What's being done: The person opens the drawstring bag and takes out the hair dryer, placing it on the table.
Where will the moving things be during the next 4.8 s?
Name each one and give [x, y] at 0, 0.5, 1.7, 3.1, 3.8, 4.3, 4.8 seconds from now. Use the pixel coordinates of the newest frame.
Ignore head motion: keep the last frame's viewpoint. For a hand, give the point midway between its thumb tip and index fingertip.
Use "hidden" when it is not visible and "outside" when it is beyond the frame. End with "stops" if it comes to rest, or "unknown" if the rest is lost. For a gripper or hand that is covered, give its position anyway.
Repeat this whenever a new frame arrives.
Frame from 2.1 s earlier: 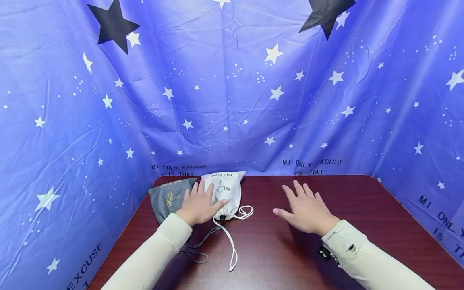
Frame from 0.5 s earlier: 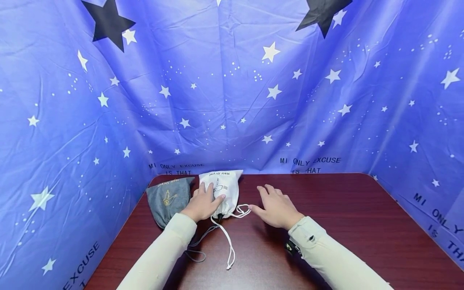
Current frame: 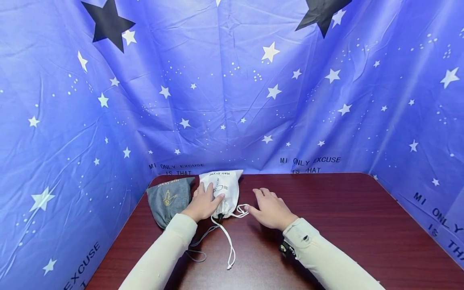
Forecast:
right hand: [256, 198] [253, 198] [238, 201] [231, 201] [232, 207] stops

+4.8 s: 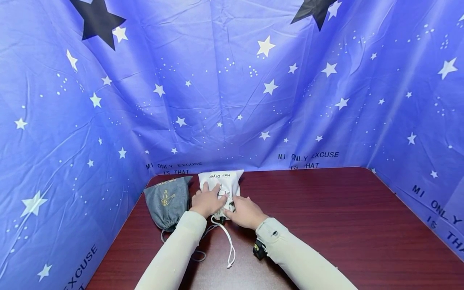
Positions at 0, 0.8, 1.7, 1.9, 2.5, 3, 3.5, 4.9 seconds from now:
white drawstring bag: [222, 191] [224, 194] [228, 197] [228, 198] [230, 200] [231, 202] [233, 204] [244, 213]
left hand: [229, 190] [232, 193] [236, 197] [236, 198] [238, 200] [239, 201] [241, 204] [252, 212]
right hand: [232, 206] [237, 213] [240, 215] [241, 217] [243, 218] [245, 219] [247, 222] [261, 237]

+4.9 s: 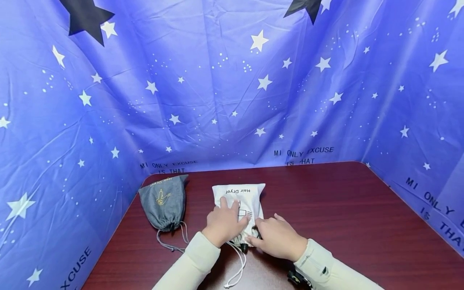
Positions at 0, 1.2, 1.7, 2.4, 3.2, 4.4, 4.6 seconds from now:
white drawstring bag: [241, 210] [250, 219] [250, 219] [250, 218] [250, 218] [250, 208] [250, 206]
left hand: [249, 209] [258, 217] [257, 218] [249, 241] [250, 252] [255, 237] [255, 234]
right hand: [258, 234] [270, 251] [270, 251] [273, 253] [271, 256] [273, 236] [274, 232]

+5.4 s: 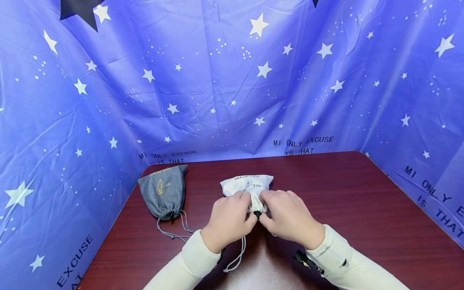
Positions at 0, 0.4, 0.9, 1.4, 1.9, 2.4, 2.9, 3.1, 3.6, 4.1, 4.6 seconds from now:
left hand: [254, 213] [253, 212] [252, 212] [252, 211] [252, 211] [251, 210] [250, 208] [250, 208] [250, 207] stops
right hand: [272, 212] [272, 210] [272, 208] [272, 208] [274, 206] [276, 205] [278, 203] [278, 203] stops

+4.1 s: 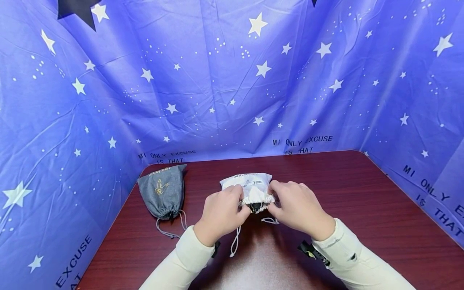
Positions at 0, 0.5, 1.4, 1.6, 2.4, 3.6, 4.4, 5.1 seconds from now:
left hand: [248, 206] [246, 205] [243, 203] [242, 203] [240, 202] stops
right hand: [279, 201] [280, 200] [282, 199] [282, 199] [284, 198] [286, 198] [288, 198] [290, 198]

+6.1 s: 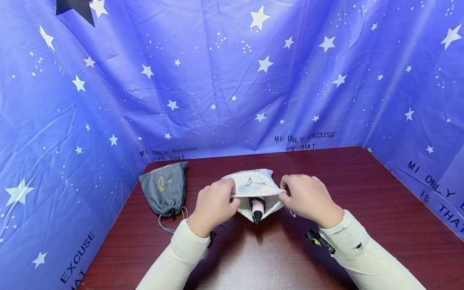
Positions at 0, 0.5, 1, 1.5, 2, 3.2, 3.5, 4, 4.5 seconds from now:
pink and black hair dryer: [257, 205] [259, 202] [259, 201] [262, 206] [264, 214] [265, 212] [267, 209] [275, 202] [279, 199]
left hand: [238, 199] [238, 199] [240, 201] [244, 208] [245, 216] [242, 169] [243, 169] [235, 171] [230, 182]
right hand: [291, 195] [294, 194] [293, 191] [294, 193] [291, 201] [272, 218] [273, 215] [282, 208] [288, 202]

